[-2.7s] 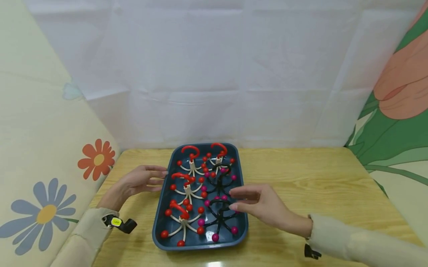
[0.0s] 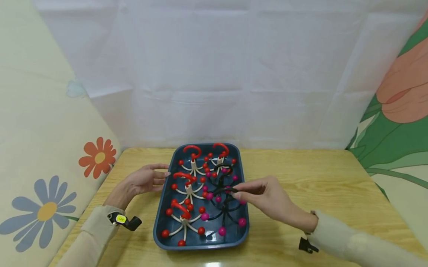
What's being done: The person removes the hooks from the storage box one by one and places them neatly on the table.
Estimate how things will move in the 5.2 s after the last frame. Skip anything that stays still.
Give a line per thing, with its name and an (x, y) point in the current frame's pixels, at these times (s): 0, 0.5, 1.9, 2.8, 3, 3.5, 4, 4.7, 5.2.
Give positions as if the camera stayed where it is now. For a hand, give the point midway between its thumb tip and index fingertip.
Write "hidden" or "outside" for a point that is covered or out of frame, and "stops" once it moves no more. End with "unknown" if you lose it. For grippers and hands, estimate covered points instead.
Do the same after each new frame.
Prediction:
black hook with pink ball tips: (225, 208) (235, 195) (262, 156) (259, 156) stops
right hand: (220, 191) (235, 176) (257, 140) (251, 142) (252, 143) (252, 141) (244, 139) (207, 169) (183, 195)

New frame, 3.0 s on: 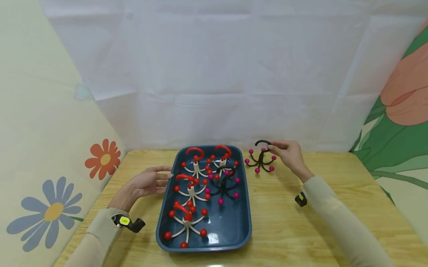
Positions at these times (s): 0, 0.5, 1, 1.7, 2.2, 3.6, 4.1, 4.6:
right hand: (254, 145) (254, 143) (246, 141) (209, 171) (186, 196) (172, 211) (173, 206) (175, 203)

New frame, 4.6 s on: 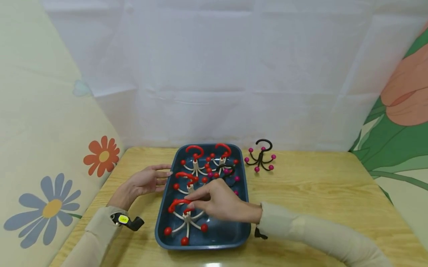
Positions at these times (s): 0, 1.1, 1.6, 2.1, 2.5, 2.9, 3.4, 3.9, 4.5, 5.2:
white and red hook: (187, 217) (212, 184) (243, 167) (279, 155) (293, 153) (296, 153) (294, 155) stops
right hand: (174, 201) (211, 165) (249, 147) (284, 139) (293, 138) (295, 139) (290, 141) (286, 143) (290, 143) (280, 137)

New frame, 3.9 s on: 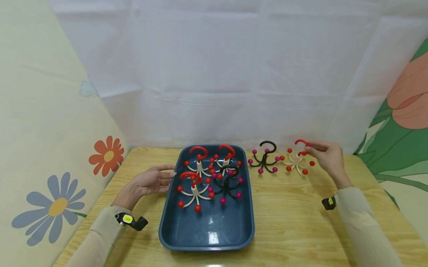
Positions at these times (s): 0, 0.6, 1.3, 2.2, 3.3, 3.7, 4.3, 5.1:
right hand: (290, 145) (294, 145) (284, 139) (240, 159) (220, 170) (219, 170) (218, 170) (220, 162)

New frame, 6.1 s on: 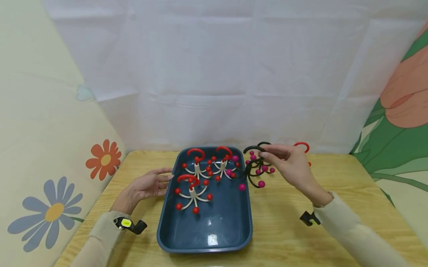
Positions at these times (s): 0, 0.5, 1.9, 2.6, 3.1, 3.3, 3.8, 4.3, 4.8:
black hook with pink ball tips: (247, 168) (265, 169) (270, 182) stops
right hand: (247, 151) (265, 154) (265, 168) (264, 164) (250, 157) (235, 162) (207, 169) (186, 174) (178, 177)

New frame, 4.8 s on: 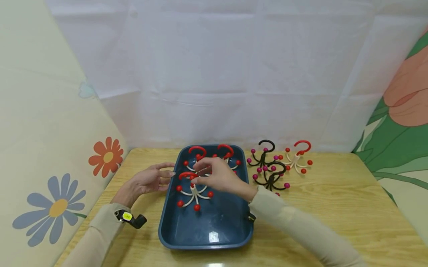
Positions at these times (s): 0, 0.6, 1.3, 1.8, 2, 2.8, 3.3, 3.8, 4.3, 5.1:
white and red hook: (194, 190) (194, 190) (193, 190) (192, 185) (196, 179) (235, 154) (275, 152) (300, 162) (310, 169) (308, 179)
right hand: (179, 175) (178, 175) (177, 173) (181, 165) (186, 160) (236, 131) (278, 129) (304, 142) (312, 151) (305, 163)

